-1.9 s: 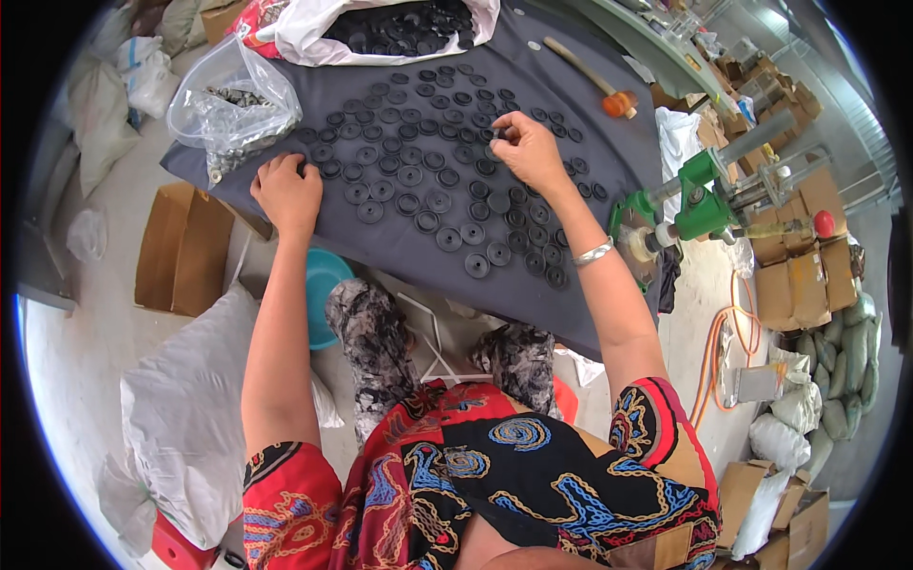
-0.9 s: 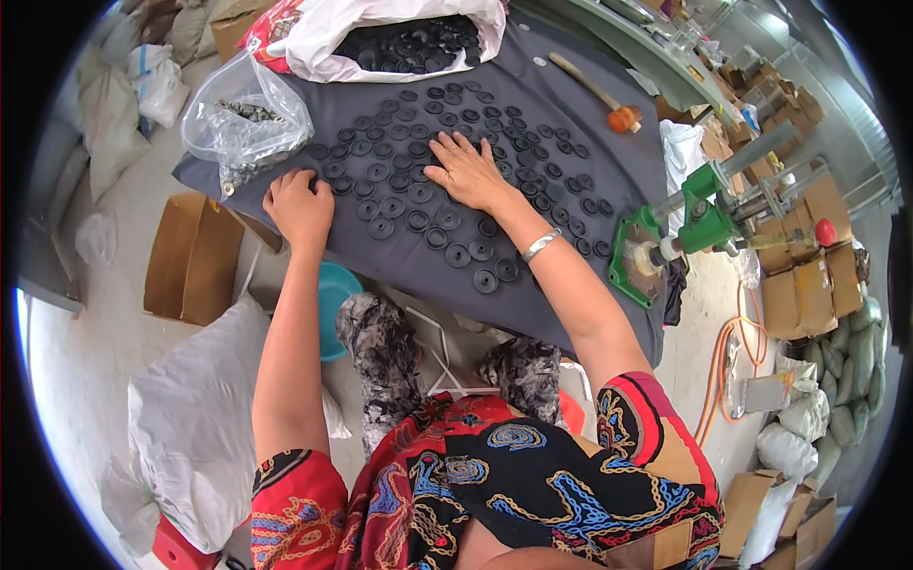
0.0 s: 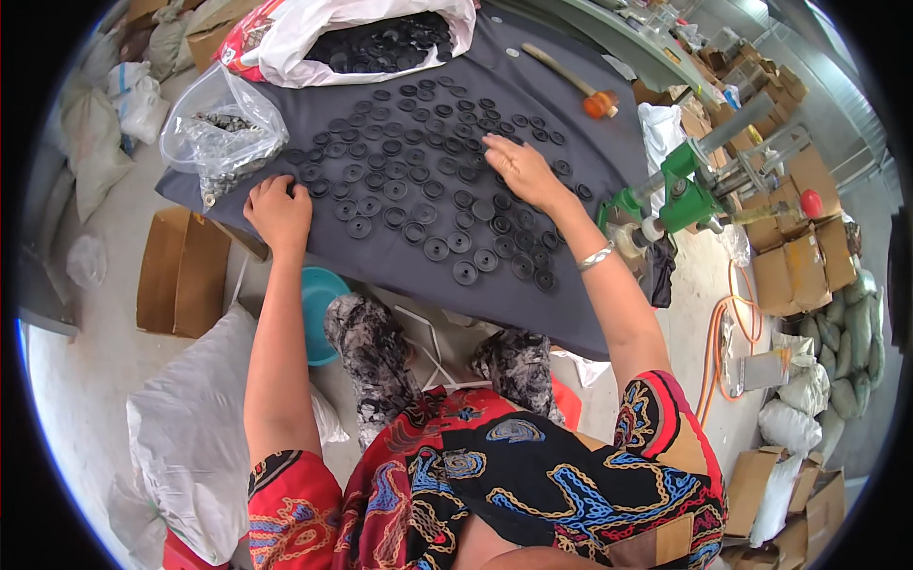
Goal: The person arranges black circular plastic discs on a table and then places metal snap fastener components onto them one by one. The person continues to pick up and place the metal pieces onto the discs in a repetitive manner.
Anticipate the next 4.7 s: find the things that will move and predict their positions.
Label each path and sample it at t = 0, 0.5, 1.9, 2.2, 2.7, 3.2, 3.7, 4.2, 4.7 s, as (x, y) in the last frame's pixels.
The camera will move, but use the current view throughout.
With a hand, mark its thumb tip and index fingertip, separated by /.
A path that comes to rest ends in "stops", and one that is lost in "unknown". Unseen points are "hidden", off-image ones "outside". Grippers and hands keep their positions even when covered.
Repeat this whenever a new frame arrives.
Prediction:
black plastic disc: hidden hidden (505, 199) (570, 235) (558, 290) (509, 285) stops
right hand: (487, 154)/(487, 139) (445, 165)/(450, 144) (502, 215)/(493, 190) (564, 249)/(575, 230) (552, 305)/(566, 289) (527, 272)/(535, 253) (526, 186)/(527, 170) (538, 172)/(537, 167) (546, 173)/(543, 171)

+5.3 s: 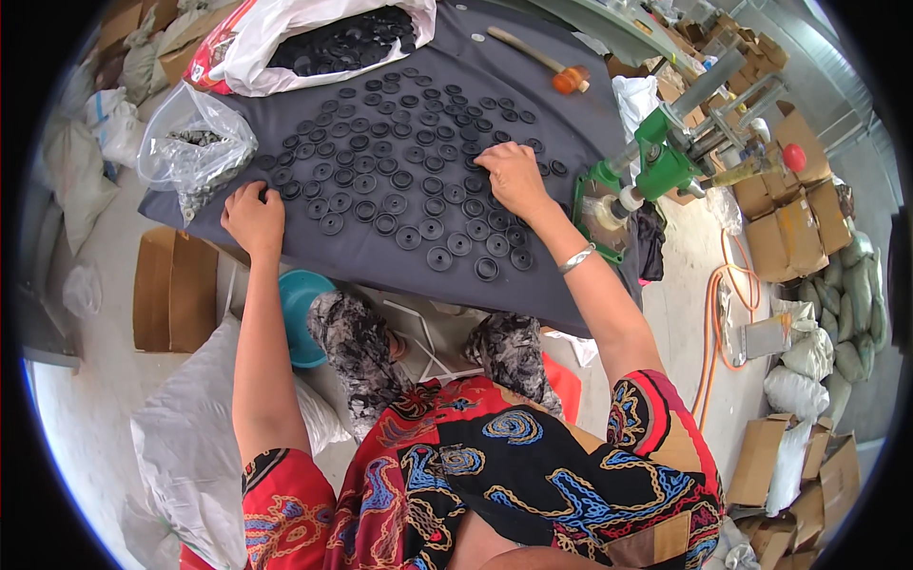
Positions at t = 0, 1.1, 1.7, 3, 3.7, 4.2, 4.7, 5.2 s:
right hand: (491, 168)/(479, 163) (466, 137)/(472, 131) (479, 127)/(476, 125) (525, 112)/(507, 88) (561, 154)/(546, 133) (559, 213)/(548, 202) (548, 205)/(541, 186) (555, 225)/(550, 208)

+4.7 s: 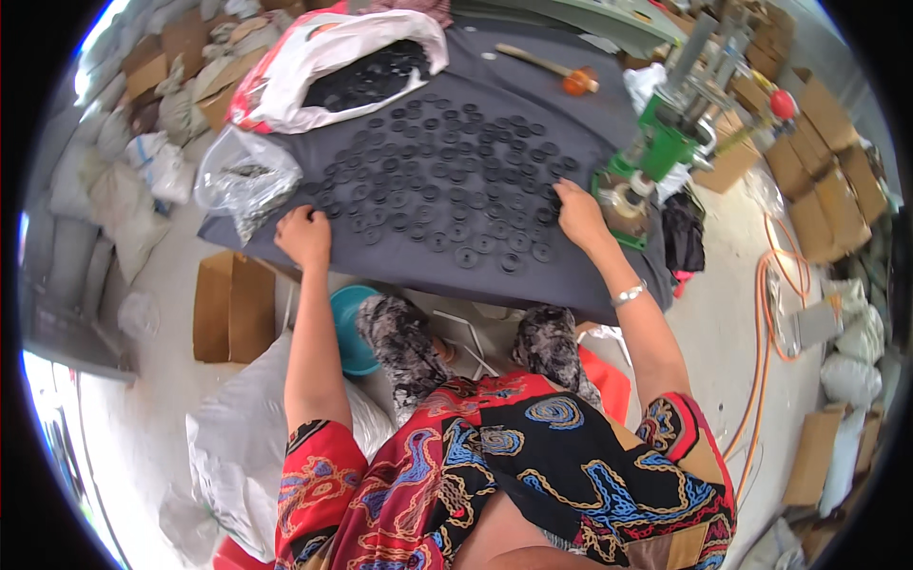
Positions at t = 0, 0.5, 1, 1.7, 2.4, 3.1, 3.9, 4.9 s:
clear plastic bag of metal parts: (245, 180) (245, 180) (245, 180) (245, 180) (245, 180) (245, 180) (241, 173) (224, 179)
handful of metal fasteners: hidden hidden hidden hidden (247, 181) (249, 175) (357, 295) (343, 274)
left hand: (313, 214)/(308, 210) (305, 211)/(301, 204) (281, 175)/(267, 164) (284, 175)/(278, 161) (255, 159)/(257, 160) (236, 162)/(243, 157) (340, 278)/(348, 274) (310, 252)/(329, 248)
right hand: (566, 202)/(558, 186) (573, 220)/(565, 204) (577, 222)/(570, 207) (567, 222)/(562, 211) (571, 223)/(565, 214) (566, 207)/(559, 197) (288, 176)/(298, 161) (327, 255)/(328, 252)

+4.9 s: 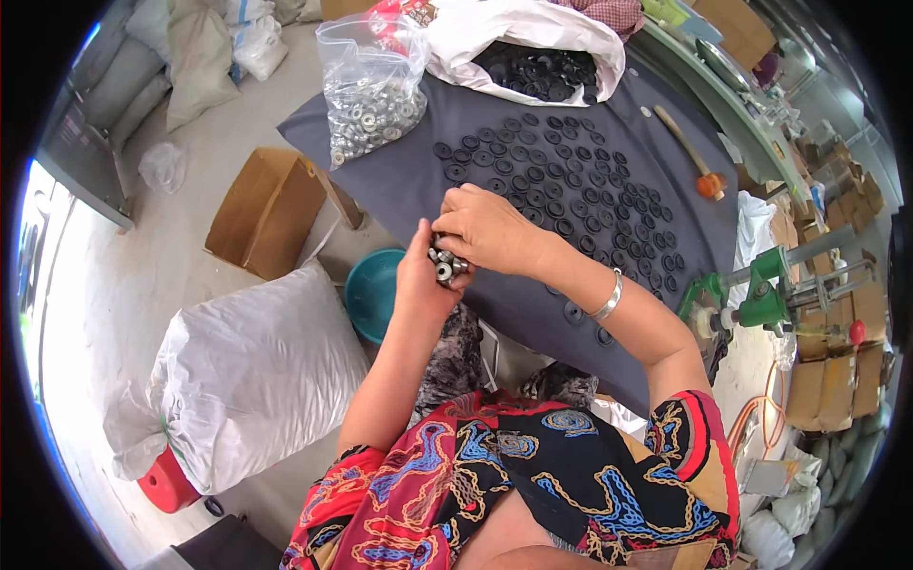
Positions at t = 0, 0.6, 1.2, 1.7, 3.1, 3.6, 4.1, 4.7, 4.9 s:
handful of metal fasteners: (447, 262) (513, 264) (477, 188) (399, 198) (404, 197) (407, 197) (412, 196) (417, 193) (420, 196)
round metal fastener: hidden hidden (497, 145) (446, 150) stops
round metal fastener: hidden hidden hidden hidden hidden hidden hidden (433, 195) (481, 133)
left hand: (420, 220)/(446, 229) (501, 212)/(523, 228) (452, 155)/(475, 155) (374, 180)/(390, 168) (378, 183)/(393, 167) (380, 186)/(396, 170) (383, 184)/(400, 168) (395, 178)/(413, 164) (394, 180)/(412, 165)
right hand: (446, 239)/(446, 233) (518, 230)/(508, 218) (506, 149)/(502, 138) (451, 154)/(451, 148) (426, 196)/(424, 187) (467, 176)/(462, 166) (462, 180)/(456, 170) (437, 197)/(434, 184) (486, 144)/(481, 132)

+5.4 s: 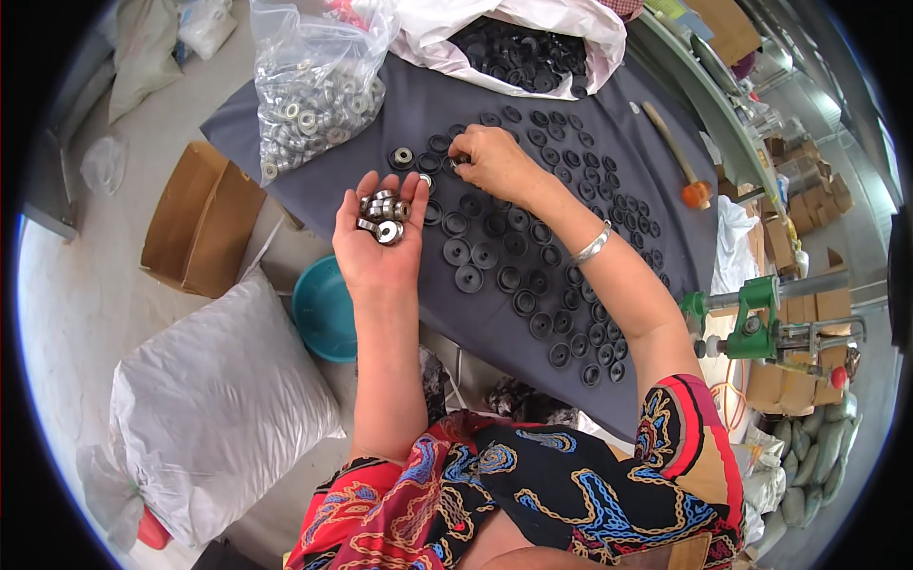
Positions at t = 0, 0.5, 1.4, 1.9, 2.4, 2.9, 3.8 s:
handful of metal fasteners: (382, 217) (393, 214) (393, 211) (409, 209) (412, 205) stops
left hand: (348, 193)/(374, 177) (357, 194)/(382, 175) (357, 194)/(383, 174) (371, 192)/(401, 170) (387, 190)/(417, 168) (385, 192)/(404, 176) (384, 193)/(410, 174)
right hand: (461, 168)/(457, 154) (444, 189)/(442, 176) (479, 210)/(473, 194) (472, 205)/(472, 190) (434, 244)/(435, 235) (474, 141)/(472, 129) (459, 143)/(461, 136)

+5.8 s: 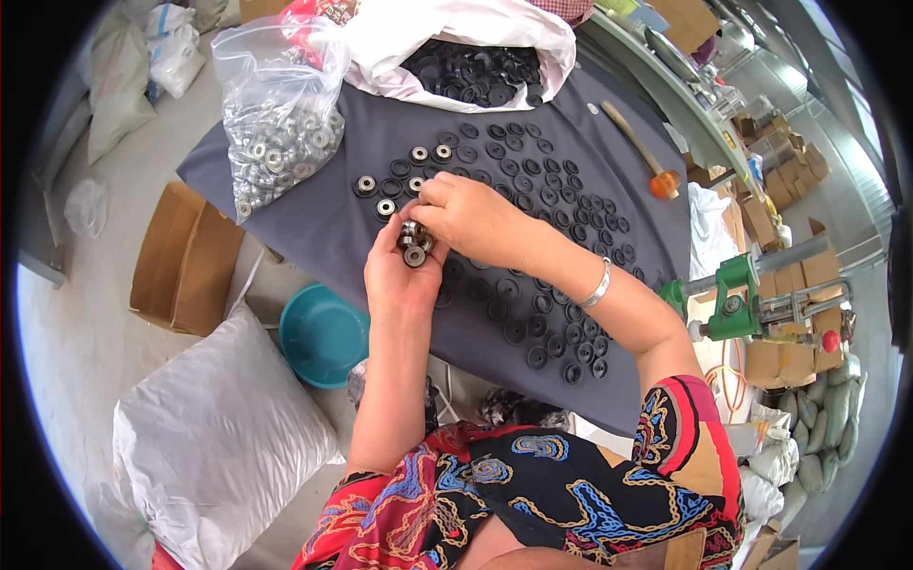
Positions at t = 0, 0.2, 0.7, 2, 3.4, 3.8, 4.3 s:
handful of metal fasteners: (414, 242) (409, 241) (403, 241) (440, 256) (429, 258) (428, 248) (438, 253)
round metal fastener: hidden hidden hidden (447, 220) (466, 130) stops
left hand: (388, 219)/(410, 201) (386, 216)/(413, 200) (377, 219)/(403, 203) (431, 215)/(443, 217) (415, 218)/(427, 215) (400, 218)/(430, 208) (413, 219)/(437, 209)
right hand: (430, 225)/(413, 215) (461, 156)/(453, 142) (451, 140)/(446, 130) (451, 229)/(447, 218) (474, 131)/(474, 131) (480, 125)/(479, 123) (451, 239)/(441, 223)

